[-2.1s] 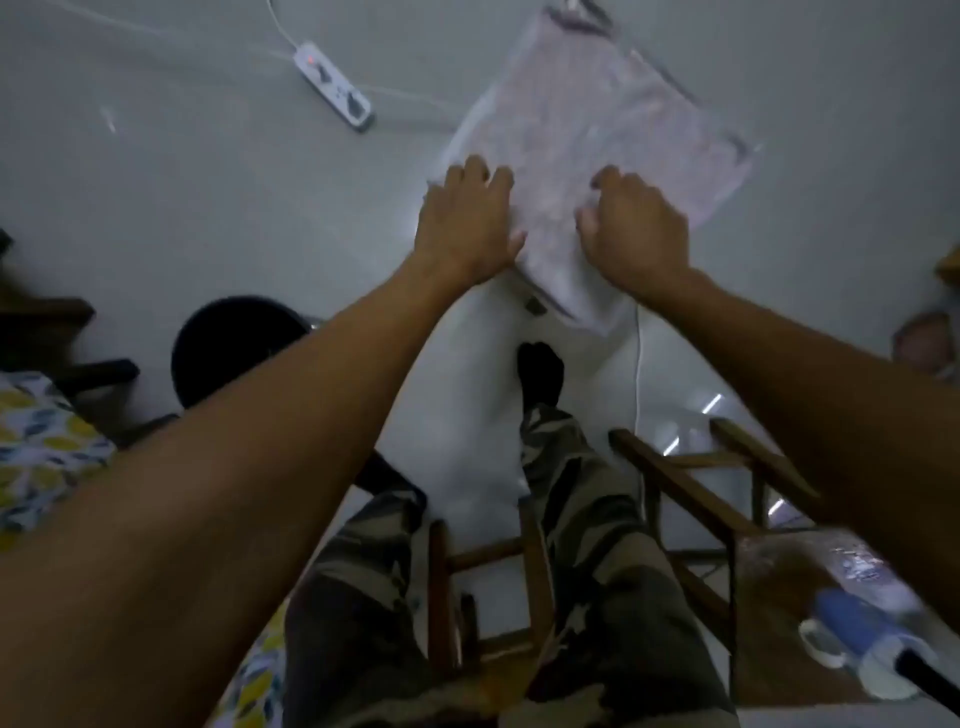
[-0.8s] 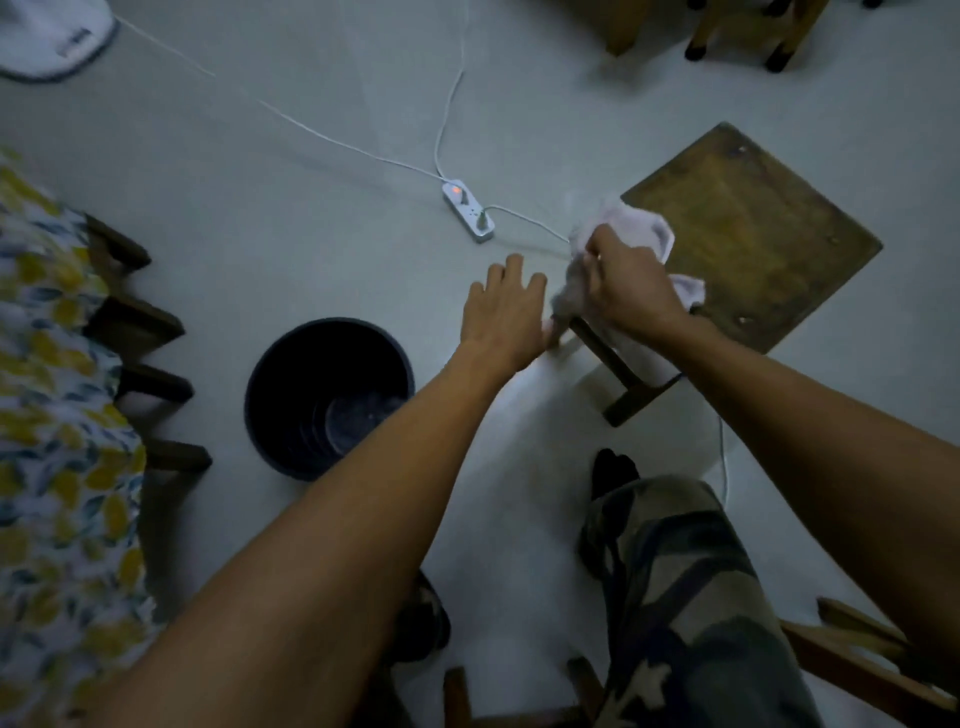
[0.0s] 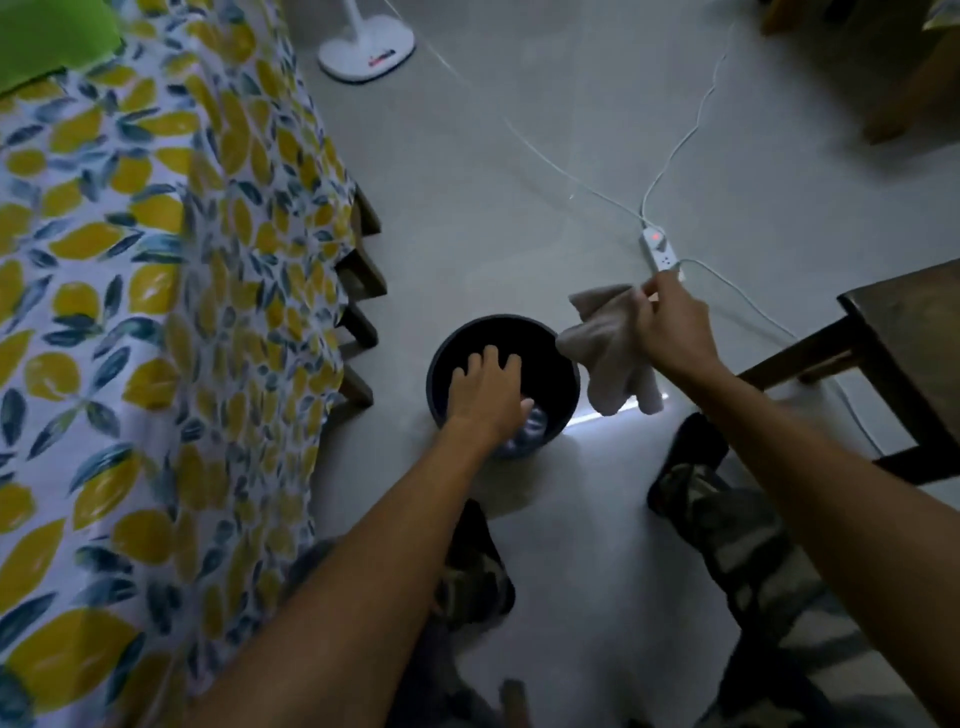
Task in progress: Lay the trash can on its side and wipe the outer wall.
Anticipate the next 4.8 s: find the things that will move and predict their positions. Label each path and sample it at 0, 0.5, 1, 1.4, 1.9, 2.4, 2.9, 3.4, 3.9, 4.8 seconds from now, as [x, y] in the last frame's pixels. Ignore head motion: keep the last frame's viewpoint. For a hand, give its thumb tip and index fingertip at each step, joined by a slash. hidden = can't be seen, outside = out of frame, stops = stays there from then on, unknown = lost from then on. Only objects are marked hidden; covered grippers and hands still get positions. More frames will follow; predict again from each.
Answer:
pale pink towel: [610, 345] [627, 338] [640, 345] [649, 344] [630, 360] [588, 386] [572, 388] [565, 388] [562, 395] [594, 402]
black plastic trash can: [504, 386] [499, 388] [510, 371] [562, 406] [555, 418] [555, 438] [552, 438] [553, 437] [552, 435] [546, 435]
left hand: [529, 397]/[511, 361] [578, 409]/[560, 388] [535, 354]/[532, 356] [529, 384]/[534, 376] [532, 411]/[516, 358] [551, 447]/[521, 371] [554, 449]/[522, 372] [553, 451]/[521, 374] [554, 450]/[523, 374] [550, 440]/[519, 367]
right hand: [643, 289]/[640, 299] [656, 304]/[652, 309] [671, 308]/[668, 315] [680, 307]/[676, 314] [659, 330]/[657, 335] [564, 404]/[568, 403] [548, 409]/[538, 390] [547, 419]/[543, 388] [542, 407]/[539, 378] [564, 440]/[570, 409]

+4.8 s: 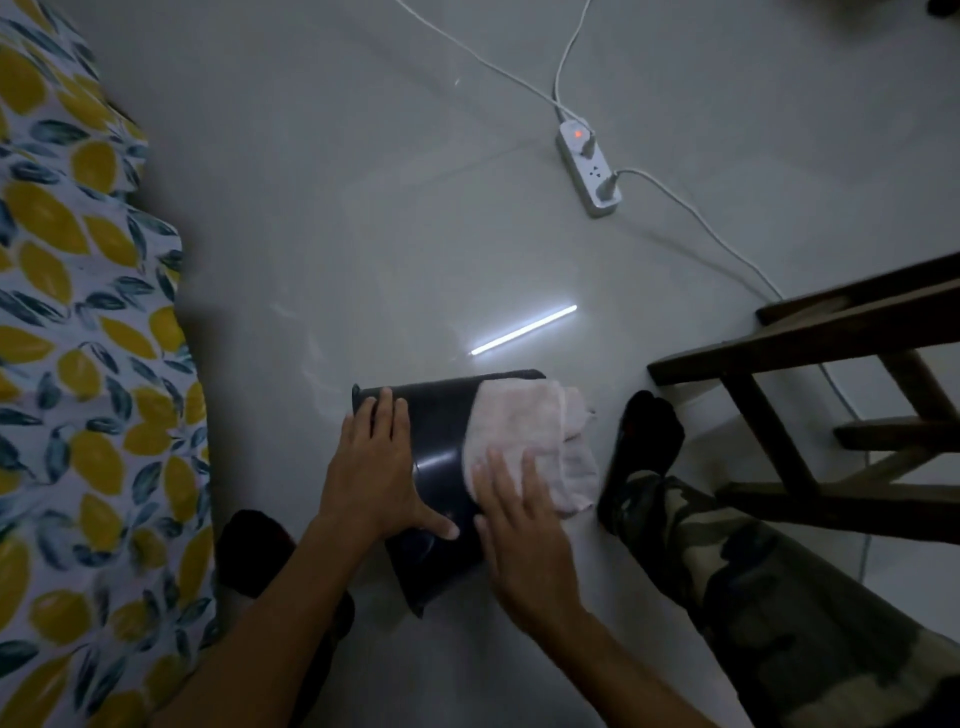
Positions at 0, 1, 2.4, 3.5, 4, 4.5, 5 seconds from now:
pale pink towel: [526, 441] [542, 462] [484, 463] [537, 463] [529, 459] [512, 422] [489, 514]
black plastic trash can: [458, 480] [463, 478] [449, 500] [441, 498] [446, 502] [420, 448] [469, 528]
left hand: [464, 528]/[399, 393] [470, 534]/[409, 391] [449, 574]/[365, 439] [442, 544]/[361, 412] [457, 570]/[371, 437] [419, 524]/[375, 433] [459, 584]/[379, 455]
right hand: [486, 515]/[490, 458] [566, 383]/[566, 384] [439, 400]/[441, 379] [489, 394]/[493, 389] [501, 387]/[509, 382] [538, 378]/[528, 385] [453, 600]/[451, 547]

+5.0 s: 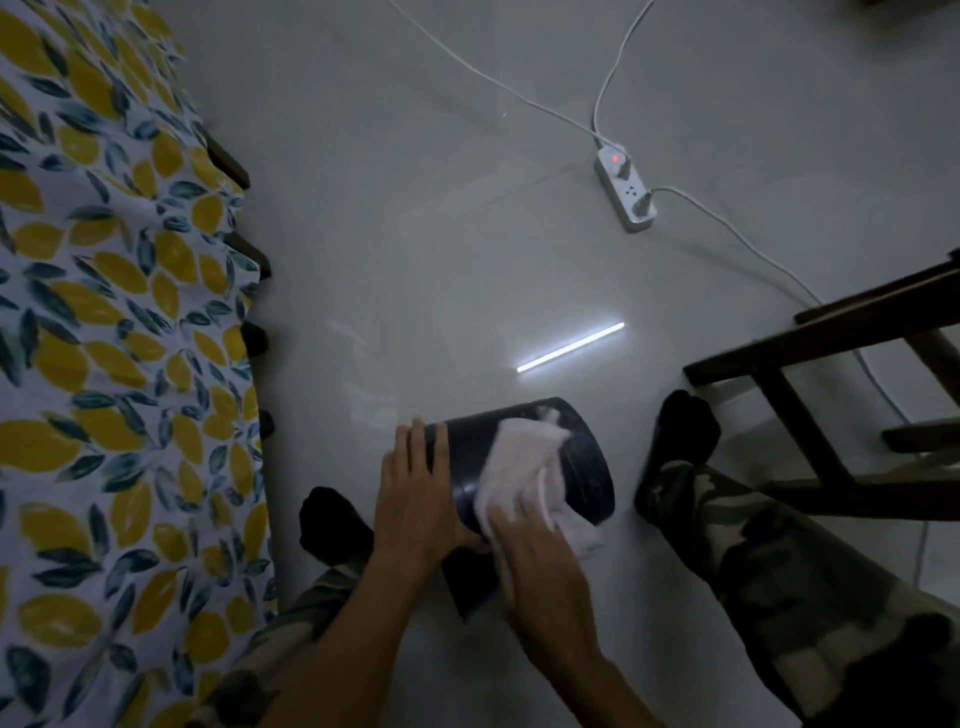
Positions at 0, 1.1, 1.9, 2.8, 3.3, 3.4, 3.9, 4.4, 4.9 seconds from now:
pale pink towel: [530, 480] [550, 402] [500, 442] [492, 450] [511, 425] [524, 426] [503, 433] [517, 427] [512, 440]
black plastic trash can: [513, 492] [480, 429] [495, 479] [496, 470] stops
left hand: [504, 536]/[438, 430] [482, 489]/[446, 389] [501, 544]/[433, 441] [504, 529]/[450, 437] [500, 535]/[439, 423] [501, 530]/[438, 417] [508, 536]/[439, 430] [500, 516]/[436, 410] [508, 518]/[442, 408]
right hand: [499, 549]/[498, 507] [571, 375]/[559, 358] [470, 436]/[477, 395] [487, 510]/[487, 480] [497, 393]/[498, 390] [502, 462]/[505, 423] [464, 385]/[468, 388] [490, 468]/[494, 427] [480, 400]/[477, 385]

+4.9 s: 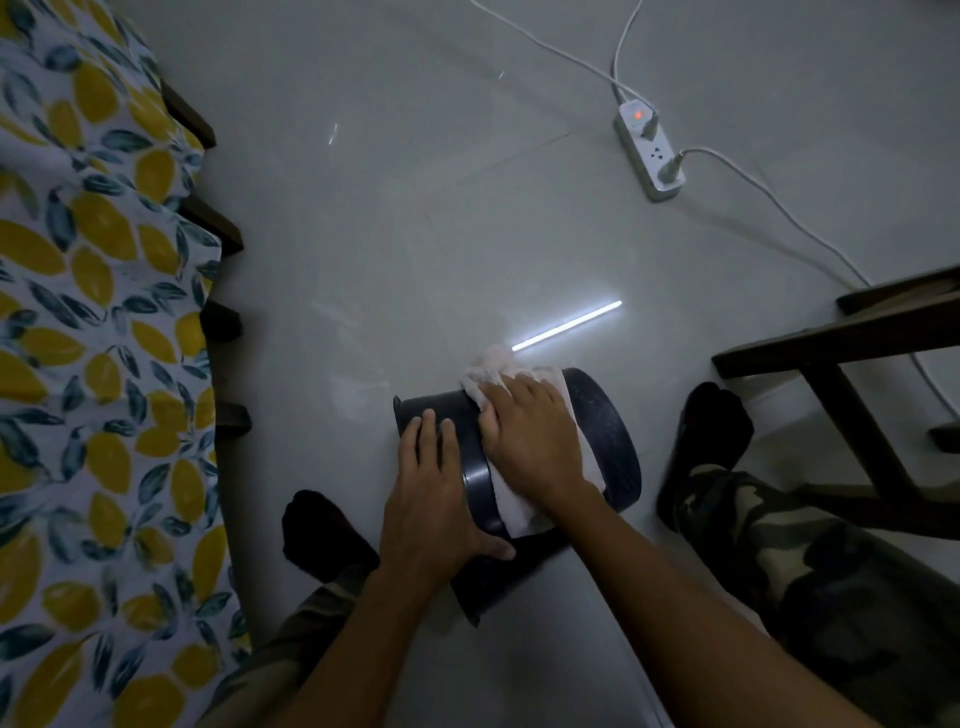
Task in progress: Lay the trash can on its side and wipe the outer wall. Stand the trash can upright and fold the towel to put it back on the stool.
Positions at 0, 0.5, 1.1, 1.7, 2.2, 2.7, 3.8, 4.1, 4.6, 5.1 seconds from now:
pale pink towel: [528, 447] [520, 437] [614, 515] [761, 540] outside hidden outside outside outside outside
black plastic trash can: [513, 480] [407, 463] [467, 463] [487, 467] stops
left hand: [527, 545]/[446, 412] [522, 483]/[544, 423] [622, 518]/[630, 468] [715, 580]/[720, 530] unknown
right hand: [490, 401]/[486, 381] [525, 421]/[514, 412] [621, 459]/[602, 467] [728, 455]/[754, 451] unknown

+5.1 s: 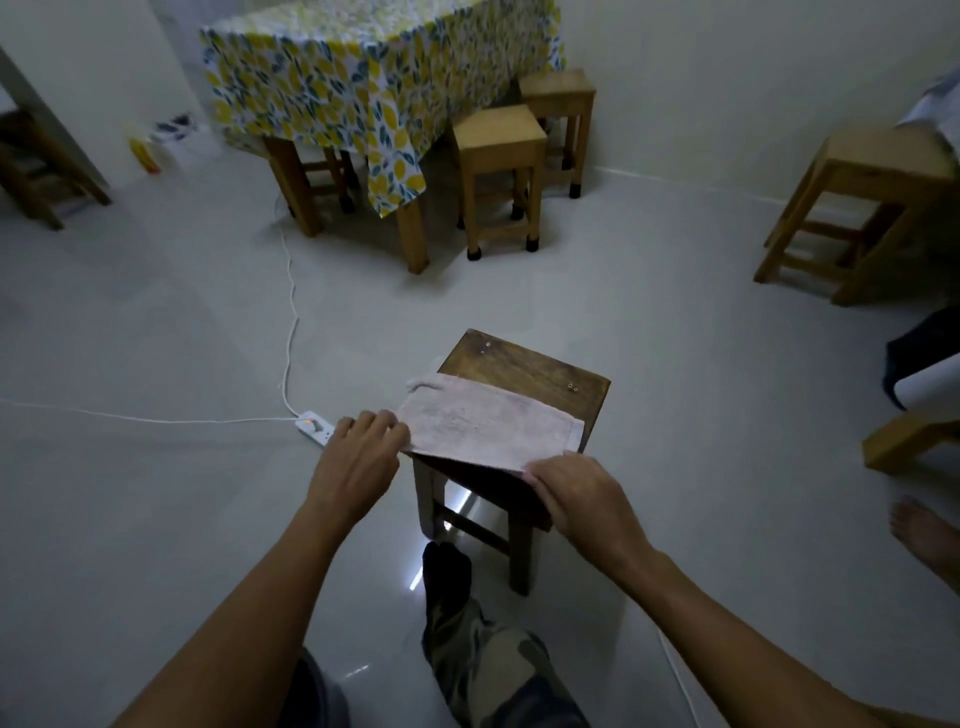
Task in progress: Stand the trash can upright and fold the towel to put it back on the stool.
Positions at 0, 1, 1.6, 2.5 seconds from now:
pale pink towel: [490, 423] [434, 545] [498, 443] [501, 443]
left hand: [375, 455]/[392, 445] [274, 384]/[287, 376] [425, 339]/[433, 331] [521, 373]/[498, 351]
right hand: [529, 471]/[528, 475] [575, 412]/[568, 422] [609, 368]/[602, 383] [565, 387]/[559, 368]

